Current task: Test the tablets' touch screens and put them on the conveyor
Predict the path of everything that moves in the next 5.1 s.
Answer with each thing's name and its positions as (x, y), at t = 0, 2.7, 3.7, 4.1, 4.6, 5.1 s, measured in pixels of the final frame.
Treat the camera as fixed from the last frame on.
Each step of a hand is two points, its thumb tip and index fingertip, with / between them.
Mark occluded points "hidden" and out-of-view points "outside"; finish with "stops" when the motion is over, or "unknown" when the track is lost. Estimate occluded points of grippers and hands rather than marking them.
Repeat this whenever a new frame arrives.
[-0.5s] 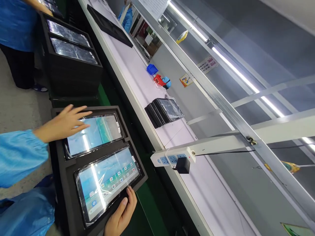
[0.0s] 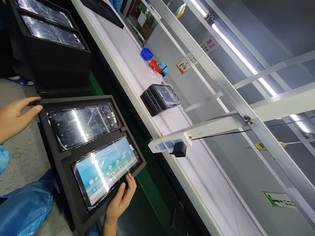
black foam tray with two tablets: (93, 149) (101, 143) (98, 144) stops
left hand: (38, 108)/(39, 98) (104, 108)/(100, 114) (111, 121)/(112, 121) (104, 108)/(105, 109) (106, 119)/(100, 123) (110, 113)/(112, 112)
right hand: (124, 185)/(126, 177) (130, 182)/(127, 175) (127, 183)/(128, 176) stops

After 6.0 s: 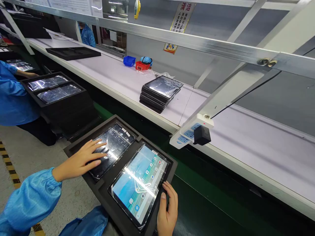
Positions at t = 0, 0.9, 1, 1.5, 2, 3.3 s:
left hand: (99, 161)/(107, 155) (110, 162)/(117, 157) (111, 149)/(114, 146) (119, 132)/(119, 134) (122, 136)/(126, 133) unknown

